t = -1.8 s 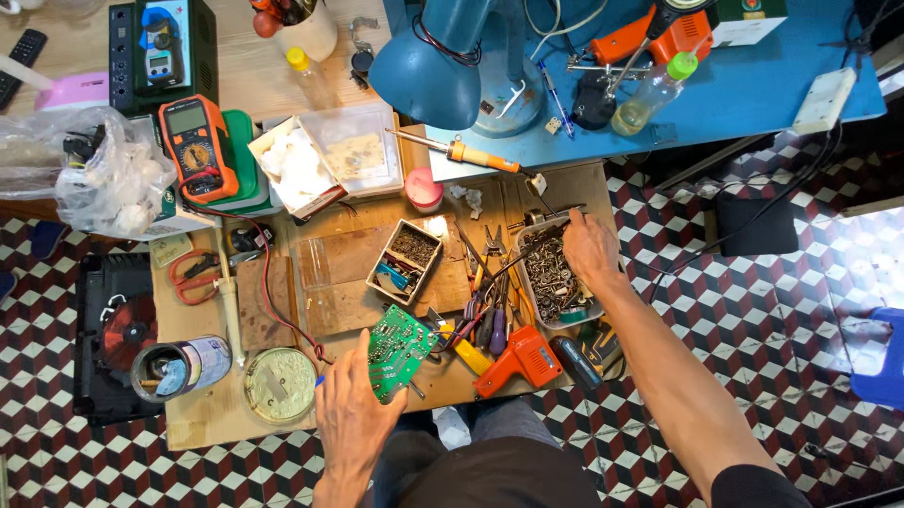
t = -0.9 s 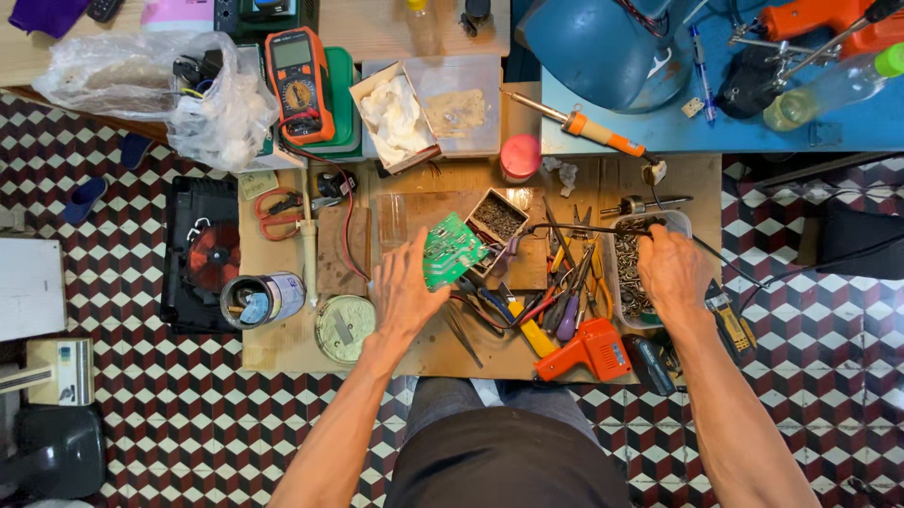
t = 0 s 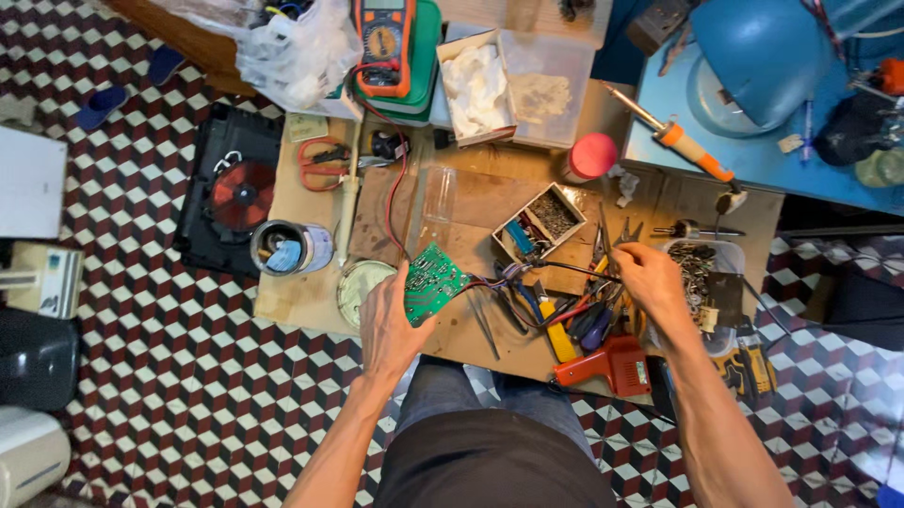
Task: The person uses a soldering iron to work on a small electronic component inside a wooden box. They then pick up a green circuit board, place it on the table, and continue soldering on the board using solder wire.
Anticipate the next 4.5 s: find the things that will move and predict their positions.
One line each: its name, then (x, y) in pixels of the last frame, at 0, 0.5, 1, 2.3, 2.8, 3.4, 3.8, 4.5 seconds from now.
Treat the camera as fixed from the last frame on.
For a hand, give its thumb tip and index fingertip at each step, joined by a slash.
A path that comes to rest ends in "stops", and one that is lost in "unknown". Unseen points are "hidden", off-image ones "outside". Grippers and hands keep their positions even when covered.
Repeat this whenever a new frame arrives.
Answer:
green circuit board: (432, 284) (423, 268) (433, 258) (439, 249) (442, 248) (441, 252) (447, 262) (430, 288)
divided wooden parts box: (538, 229) (539, 237) (549, 237) (523, 69) (513, 84) stops
black power cable: (572, 268) (647, 339) (647, 339) hidden hidden hidden (529, 298) hidden
left hand: (432, 315)/(403, 262) (415, 303)/(396, 241) (422, 293)/(406, 228) (428, 284)/(412, 224) (435, 282)/(415, 223) (435, 289)/(419, 231) (437, 291)/(428, 236) (421, 320)/(406, 269)
right hand: (621, 251)/(620, 249) (573, 208)/(591, 214) (559, 250)/(558, 260) (533, 113)/(542, 107) (442, 154)/(442, 165) (474, 243)/(476, 240) (550, 302)/(544, 305) (405, 226)/(416, 191)

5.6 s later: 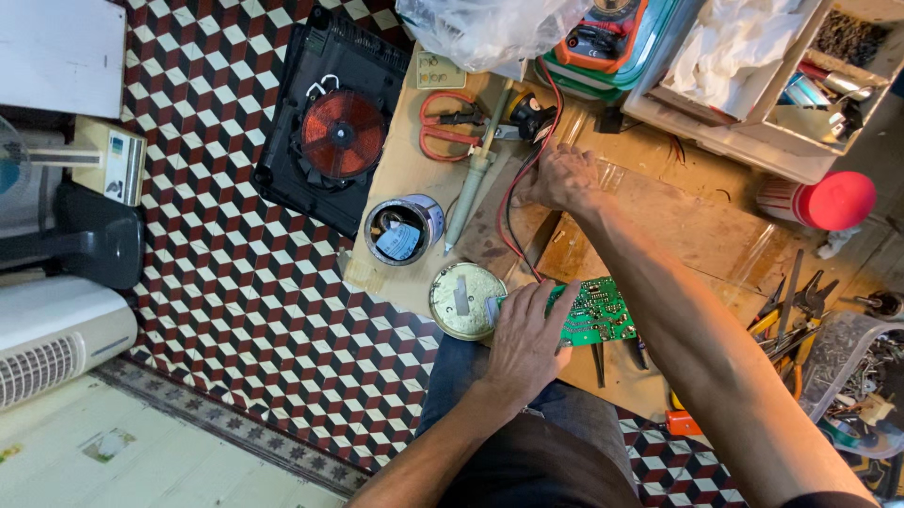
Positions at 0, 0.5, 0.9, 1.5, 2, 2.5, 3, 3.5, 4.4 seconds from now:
green circuit board: (593, 312) (579, 343) (582, 343) (596, 325) (589, 323) (594, 331) (551, 319) (590, 311) (565, 354)
flat brown wooden block: (508, 219) (537, 232) (702, 274) stops
orange multimeter: (605, 28) (605, 28) (605, 28) (605, 28) outside (524, 183) (503, 199) stops
green-lidded plastic container: (643, 45) (643, 45) (643, 45) (643, 45) (643, 45) (643, 45) (643, 45) (634, 20) (668, 267)
left hand: (566, 341)/(570, 281) (553, 372)/(586, 316) (559, 373)/(596, 323) (569, 362)/(598, 304) (561, 359)/(583, 290) (559, 351)/(571, 317) (545, 344)/(565, 297) (562, 343)/(566, 300) (543, 371)/(600, 338)
right hand: (517, 205)/(546, 160) (563, 239)/(595, 234) (764, 300)/(783, 315) (659, 153)/(659, 149) (559, 27)/outside (506, 238)/(567, 163) (596, 127)/(590, 133) (608, 77)/(593, 112) (691, 319)/(685, 330)

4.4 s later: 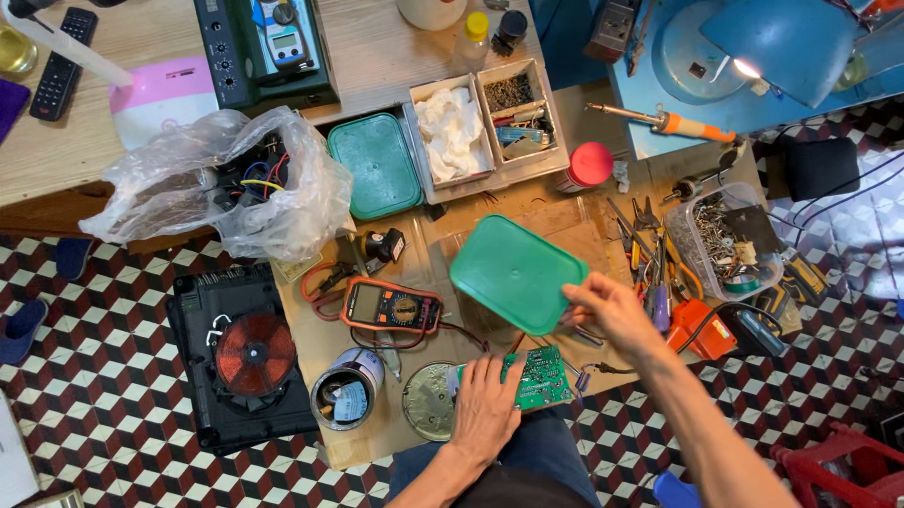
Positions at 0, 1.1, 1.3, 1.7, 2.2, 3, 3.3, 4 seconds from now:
green circuit board: (534, 380) (566, 240) (567, 245) (554, 238) stops
green-lidded plastic container: (517, 274) (590, 278) stops
black power cable: (699, 327) (699, 327) (802, 313) (809, 334) (760, 322) (778, 305) (783, 301) (783, 309)
left hand: (511, 409)/(520, 353) (590, 282)/(601, 214) (602, 284)/(593, 231) (636, 360)/(642, 345) (698, 382)/(677, 389) (777, 399)/(758, 387) (779, 399)/(757, 386) (697, 382)/(679, 360)
right hand: (567, 291)/(573, 300) (720, 273)/(717, 258) (771, 301)/(762, 291) (796, 386)/(785, 376) (774, 358)/(774, 345) (775, 296)/(775, 289) (767, 294)/(767, 291) (781, 295)/(785, 275)

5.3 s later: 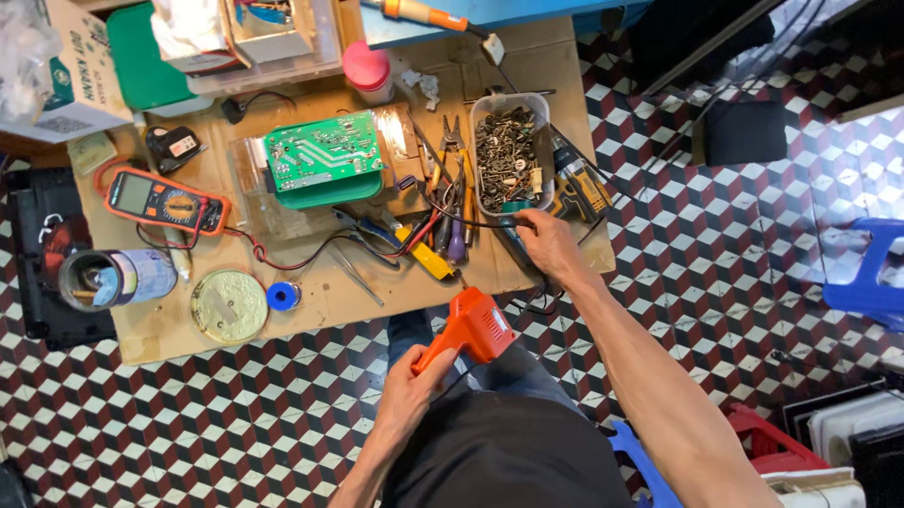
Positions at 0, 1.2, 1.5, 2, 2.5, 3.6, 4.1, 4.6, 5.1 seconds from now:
green circuit board: (323, 151) (323, 151) (323, 151) (323, 151) (323, 151) (323, 151) (323, 151) (323, 151) (315, 179)
orange soldering gun: (472, 329) (442, 320) (465, 304) (498, 306) (640, 283) outside outside stops
orange-handled soldering iron: (403, 8) (403, 8) (403, 8) (403, 8) (403, 8) (403, 8) (403, 8) (417, 37) (446, 99)
black power cable: (487, 223) (490, 266) (446, 296) (423, 300) (410, 295) (443, 284) (435, 295) (428, 281) (428, 281)
left hand: (450, 353)/(444, 367) (422, 345)/(426, 361) (450, 329)/(449, 340) (453, 324)/(462, 324) (383, 263)/(412, 288) (427, 240)/(427, 245) (424, 241)/(427, 246) (351, 268)/(356, 262) (294, 235)/(253, 160)
right hand: (515, 224)/(514, 209) (523, 293)/(527, 289) (504, 300)/(492, 308) (468, 316)/(461, 314) (588, 279)/(584, 277) outside (465, 49)/(449, 78) (441, 16)/(430, 70) (480, 96)/(469, 106)

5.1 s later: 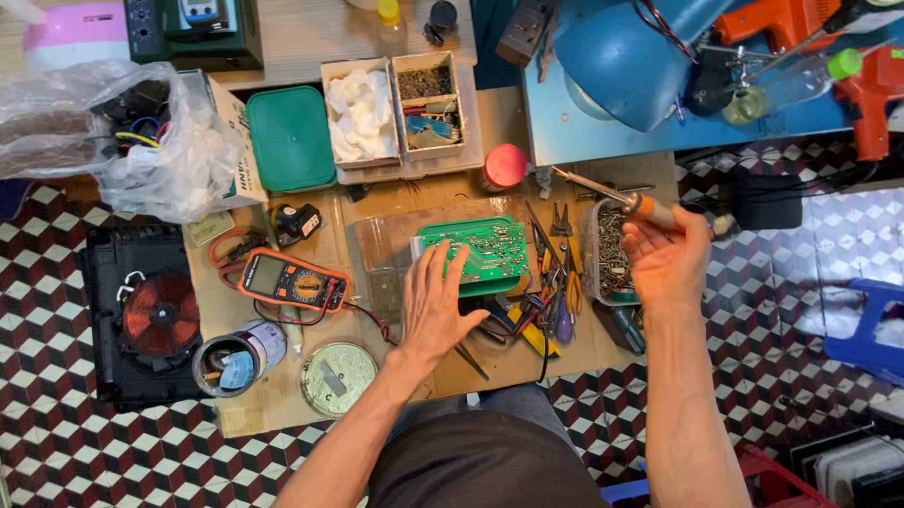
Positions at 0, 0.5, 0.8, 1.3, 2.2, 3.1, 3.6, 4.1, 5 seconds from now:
green circuit board: (477, 251) (485, 243) (496, 242) (493, 245) (494, 254) stops
orange-handled soldering iron: (643, 206) (709, 253) (661, 228) (623, 189) (475, 76) (475, 85) hidden hidden (499, 122)
blue solder wire spool: (408, 361) (408, 361) (408, 361) (408, 361) (408, 361) (408, 361) (408, 361) (398, 357) (355, 320)
left hand: (483, 317)/(461, 248) (477, 297)/(487, 211) (488, 283)/(488, 216) (502, 259)/(474, 210) (434, 136)/(430, 147) (403, 191)/(395, 183) (368, 348)/(382, 344) (418, 370)/(384, 349) (343, 302)/(356, 296)
right hand: (683, 212)/(653, 210) (740, 266)/(723, 260) (694, 239)/(679, 232) (657, 201)/(644, 185) (460, 68)/(469, 65) (473, 78)/(467, 86) (472, 78)/(475, 88) (493, 76)/(505, 79) (532, 127)/(523, 119)

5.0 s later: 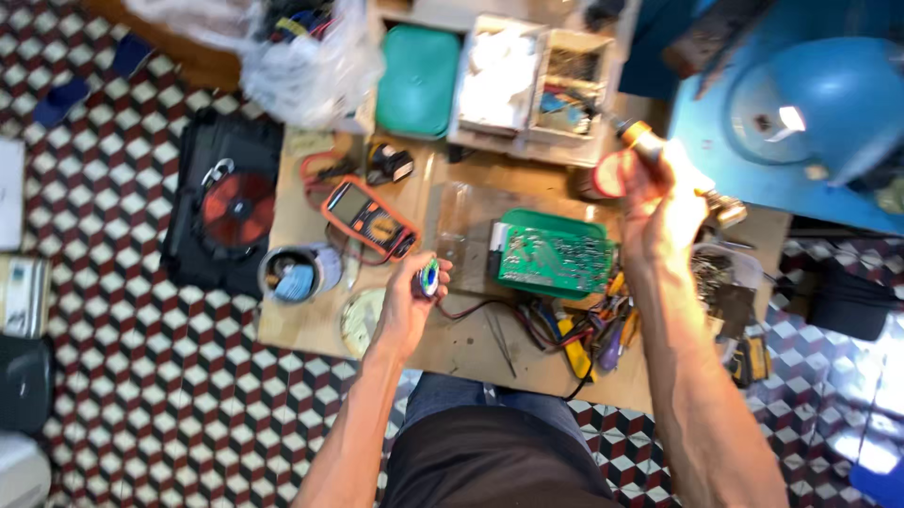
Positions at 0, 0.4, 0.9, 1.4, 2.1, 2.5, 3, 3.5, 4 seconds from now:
orange-handled soldering iron: (643, 138) (735, 240) (847, 268) (767, 205) (762, 189) (781, 208) (787, 214) stops
blue solder wire spool: (427, 278) (556, 207) (649, 181) (583, 156) (613, 132) (637, 142) stops
left hand: (423, 258)/(434, 256) (602, 210)/(593, 212) (723, 183)/(704, 184) (664, 145)/(647, 149) (690, 109)/(680, 110) (725, 123)/(712, 122) (732, 131)/(720, 131) stops
right hand: (675, 154)/(664, 143) (770, 265)/(753, 255) (888, 292)/(856, 279) (812, 221)/(788, 218) (807, 205)/(780, 199) (827, 227)/(798, 221) (834, 235)/(803, 228) stops

